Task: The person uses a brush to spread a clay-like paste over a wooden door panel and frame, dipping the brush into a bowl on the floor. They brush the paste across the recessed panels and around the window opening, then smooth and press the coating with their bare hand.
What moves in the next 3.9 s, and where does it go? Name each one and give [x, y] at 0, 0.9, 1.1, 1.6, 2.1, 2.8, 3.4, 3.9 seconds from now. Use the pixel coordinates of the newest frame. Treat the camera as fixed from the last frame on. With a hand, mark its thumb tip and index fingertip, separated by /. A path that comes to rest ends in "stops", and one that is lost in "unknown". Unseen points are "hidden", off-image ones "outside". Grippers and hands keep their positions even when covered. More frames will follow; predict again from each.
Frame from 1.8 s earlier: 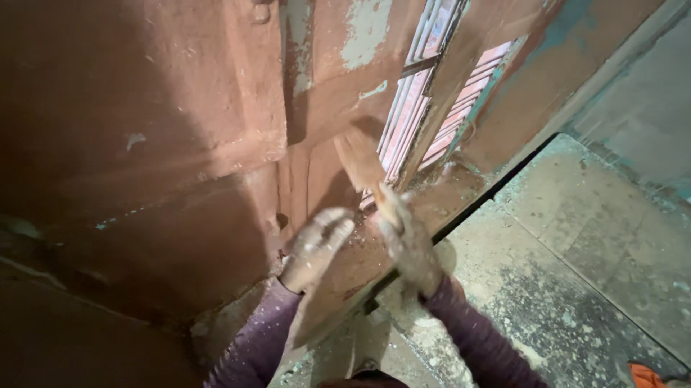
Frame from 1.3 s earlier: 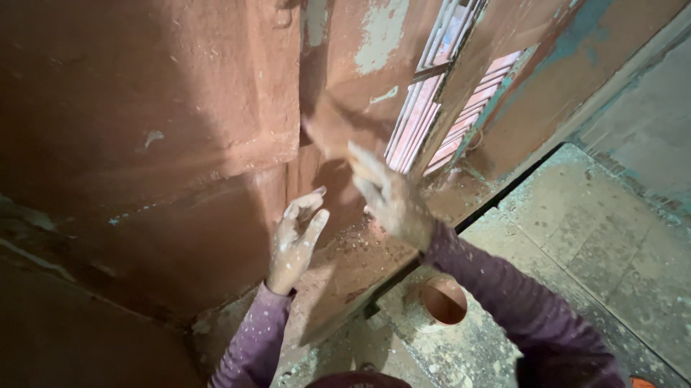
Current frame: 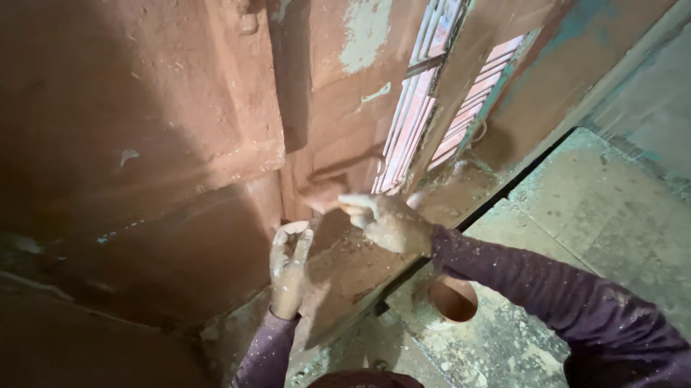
paste-covered paintbrush: [330, 198] [392, 20] [332, 133] [364, 23] [404, 7] [354, 84] [359, 108] [377, 54]
left hand: [309, 234]/[309, 229] [314, 237]/[313, 234] [312, 240]/[311, 236] [320, 241]/[320, 238] [318, 243]/[318, 242] [320, 249]/[319, 247] [334, 251]/[333, 249] [348, 241]/[345, 236]
right hand: [359, 200]/[350, 180] [395, 87]/[384, 38] [369, 170]/[350, 136] [407, 102]/[397, 60] [418, 66]/[408, 39] [385, 133]/[373, 105] [390, 145]/[374, 116] [419, 111]/[403, 73]

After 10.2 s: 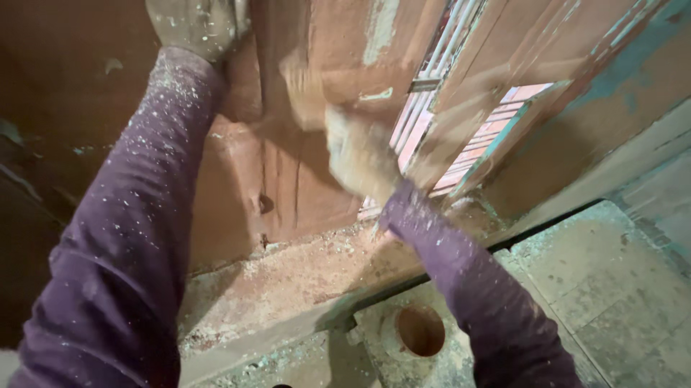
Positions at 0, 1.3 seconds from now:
paste-covered paintbrush: [311, 106] [352, 100]
left hand: [254, 29]/outside [293, 58]/[293, 1]
right hand: [338, 135]/[331, 124] [365, 113]/[359, 109]

